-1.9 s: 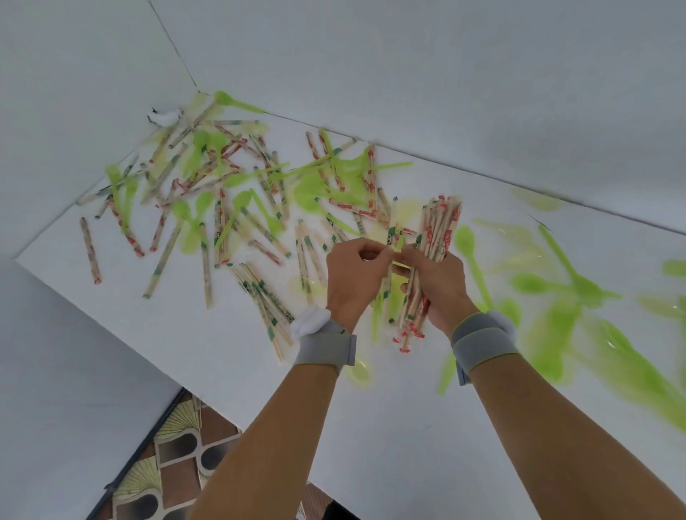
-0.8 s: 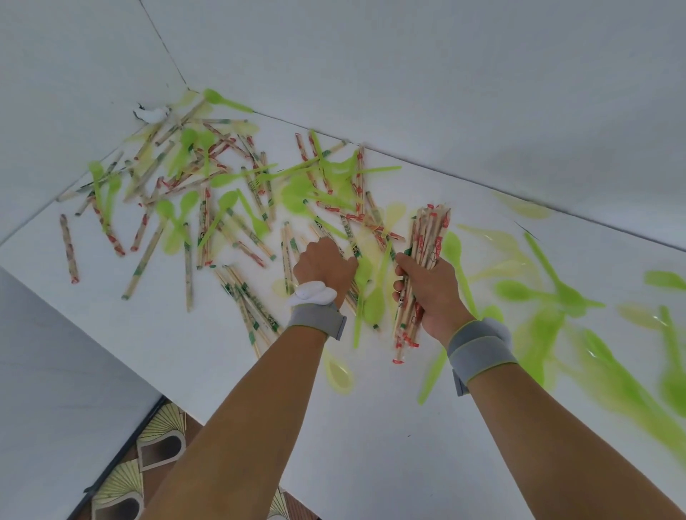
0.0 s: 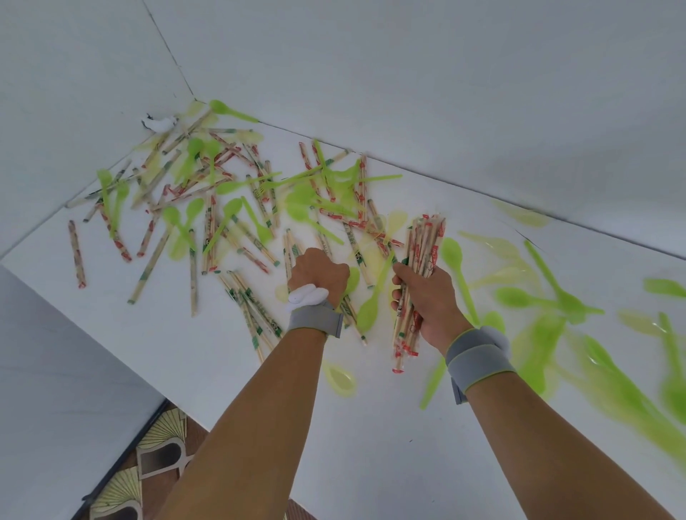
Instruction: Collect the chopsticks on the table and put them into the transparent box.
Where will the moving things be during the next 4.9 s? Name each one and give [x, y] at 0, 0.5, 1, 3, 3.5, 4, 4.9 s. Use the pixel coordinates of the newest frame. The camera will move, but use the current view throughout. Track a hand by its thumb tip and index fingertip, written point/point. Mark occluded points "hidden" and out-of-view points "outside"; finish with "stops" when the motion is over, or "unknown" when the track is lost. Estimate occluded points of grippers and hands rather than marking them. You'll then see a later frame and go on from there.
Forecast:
bundle of red-printed wrapped chopsticks: [415, 289] [417, 285] [436, 265] [453, 322] [414, 345] [420, 316] [435, 343]
left hand: [336, 272]/[325, 271] [347, 252]/[343, 262] [400, 274]/[394, 277] [453, 381]/[445, 344] unknown
right hand: [394, 267]/[398, 269] [396, 265]/[400, 266] [421, 240]/[417, 240] [411, 351]/[421, 331] [380, 365]/[386, 359] [385, 344]/[399, 325] [464, 296]/[434, 285]

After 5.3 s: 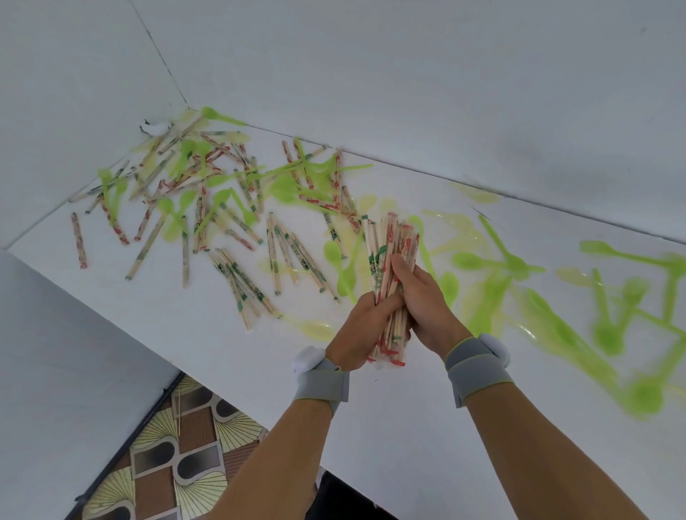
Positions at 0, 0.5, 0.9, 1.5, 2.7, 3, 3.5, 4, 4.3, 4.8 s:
bundle of red-printed wrapped chopsticks: [393, 287] [408, 284] [414, 284] [474, 297] outside outside outside outside outside outside
small bunch of red- and green-printed wrapped chopsticks: hidden [374, 276] [368, 279] [409, 274] outside outside outside outside outside outside
left hand: [403, 301]/[406, 318] [392, 281]/[398, 276] [385, 280]/[394, 286] [430, 278]/[414, 296] outside outside outside outside outside outside
right hand: [393, 256]/[378, 264] [402, 252]/[389, 262] [407, 254]/[401, 264] [452, 267]/[466, 281] outside outside outside outside outside outside

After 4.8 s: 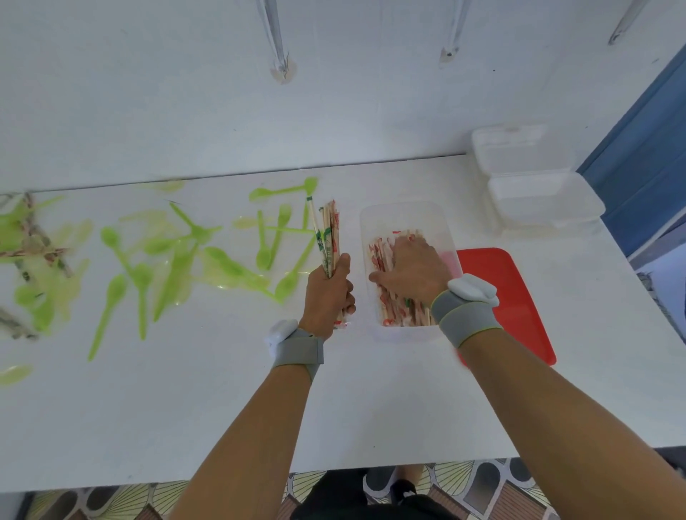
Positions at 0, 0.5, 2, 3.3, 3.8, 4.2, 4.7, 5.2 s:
small bunch of red- and green-printed wrapped chopsticks: [330, 262] [330, 265] [418, 270] [424, 269] [422, 270] stops
left hand: [348, 256]/[344, 275] [348, 260]/[346, 280] [418, 267]/[418, 275] [442, 284]/[439, 280] unknown
right hand: [372, 273]/[395, 258] [373, 288]/[392, 278] [454, 301]/[454, 276] [452, 302]/[455, 275] [453, 303]/[456, 276] [454, 301]/[455, 276] [447, 213]/[440, 213] [152, 316]/[155, 321]

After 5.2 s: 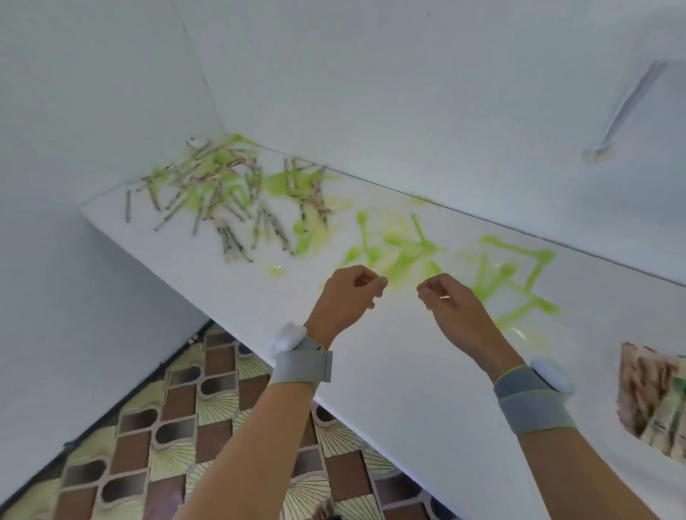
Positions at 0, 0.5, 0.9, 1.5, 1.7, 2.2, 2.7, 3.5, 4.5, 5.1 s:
bundle of green-printed wrapped chopsticks: [230, 240] [230, 240] [230, 240] [235, 239] [236, 240] [236, 240] [237, 220] [281, 220] [300, 223] [297, 222]
left hand: [382, 279]/[380, 289] [242, 248]/[243, 258] [229, 237]/[222, 240] [235, 233]/[226, 233] [244, 234]/[229, 238] [238, 238]/[229, 235] [238, 216]/[228, 220] [272, 207]/[273, 216] [273, 213]/[267, 220] [270, 214]/[262, 215]
right hand: [422, 289]/[419, 293] [288, 251]/[286, 255] [259, 235]/[260, 242] [260, 237]/[260, 244] [260, 238]/[260, 244] [261, 235]/[260, 241] [263, 228]/[258, 231] [284, 197]/[277, 203] [293, 209]/[288, 211] [288, 212]/[284, 213]

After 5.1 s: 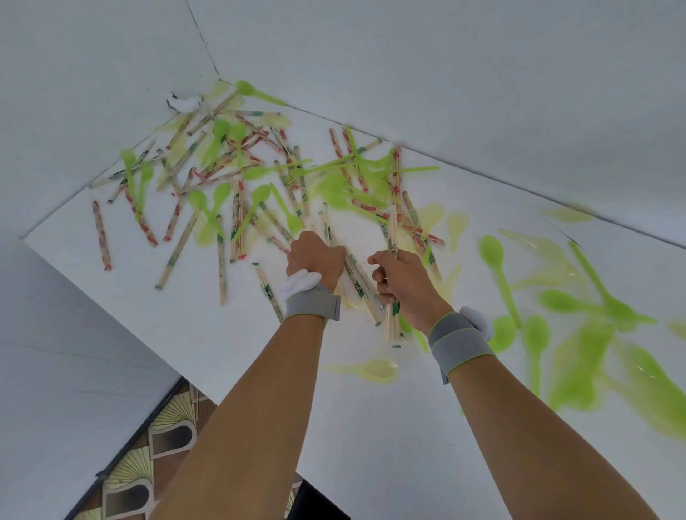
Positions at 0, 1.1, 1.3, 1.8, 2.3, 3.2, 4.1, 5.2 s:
bundle of green-printed wrapped chopsticks: [392, 277] [401, 274] [405, 271] [419, 275] [416, 275] [409, 278] [398, 283] [366, 278]
few green-printed wrapped chopsticks: [352, 272] [388, 287] hidden hidden hidden hidden hidden hidden
green-printed wrapped chopstick pair: hidden hidden hidden [376, 293] [363, 289] [390, 282] hidden hidden
left hand: [335, 250]/[325, 259] [389, 269]/[391, 267] [387, 262]/[390, 277] [367, 267]/[344, 279] [367, 271]/[352, 277] [386, 258]/[395, 261] [384, 246]/[383, 241] [307, 254]/[309, 261]
right hand: [376, 260]/[371, 264] [405, 247]/[391, 249] [406, 247]/[394, 250] [402, 250]/[403, 258] [401, 256]/[394, 267] [399, 254]/[384, 256] [395, 246]/[376, 267] [343, 254]/[349, 268]

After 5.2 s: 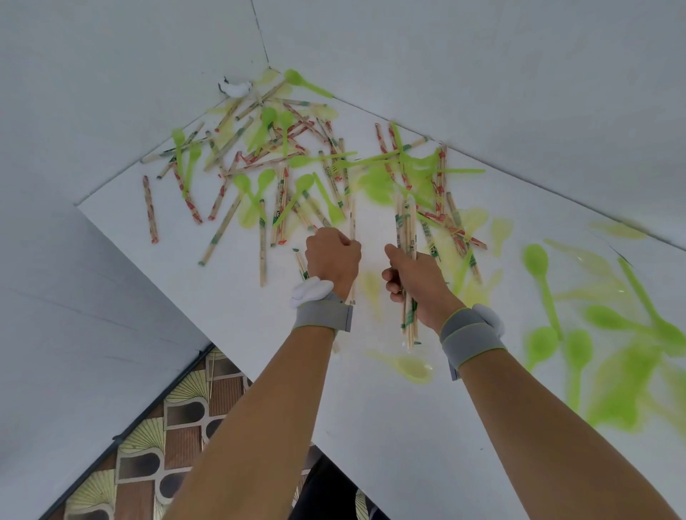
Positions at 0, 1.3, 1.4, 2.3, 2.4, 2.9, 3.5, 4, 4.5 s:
bundle of green-printed wrapped chopsticks: [408, 273] [372, 275] [373, 270] [376, 233] [378, 231] [396, 229] [411, 227] [454, 227] [495, 218]
green-printed wrapped chopstick pair: [308, 281] [312, 267] [310, 255] [328, 218] [332, 215] [373, 232] hidden hidden hidden
left hand: [348, 245]/[349, 252] [313, 274]/[312, 285] [310, 258]/[310, 269] [330, 207]/[319, 214] [332, 202]/[320, 209] [373, 218]/[365, 231] [399, 216]/[394, 217] [428, 194]/[432, 208] [447, 182]/[438, 180]
right hand: [387, 248]/[392, 262] [346, 253]/[353, 261] [348, 248]/[355, 254] [357, 214]/[361, 221] [360, 214]/[362, 221] [391, 206]/[378, 211] [406, 210]/[396, 210] [449, 210]/[439, 210] [481, 198]/[484, 209]

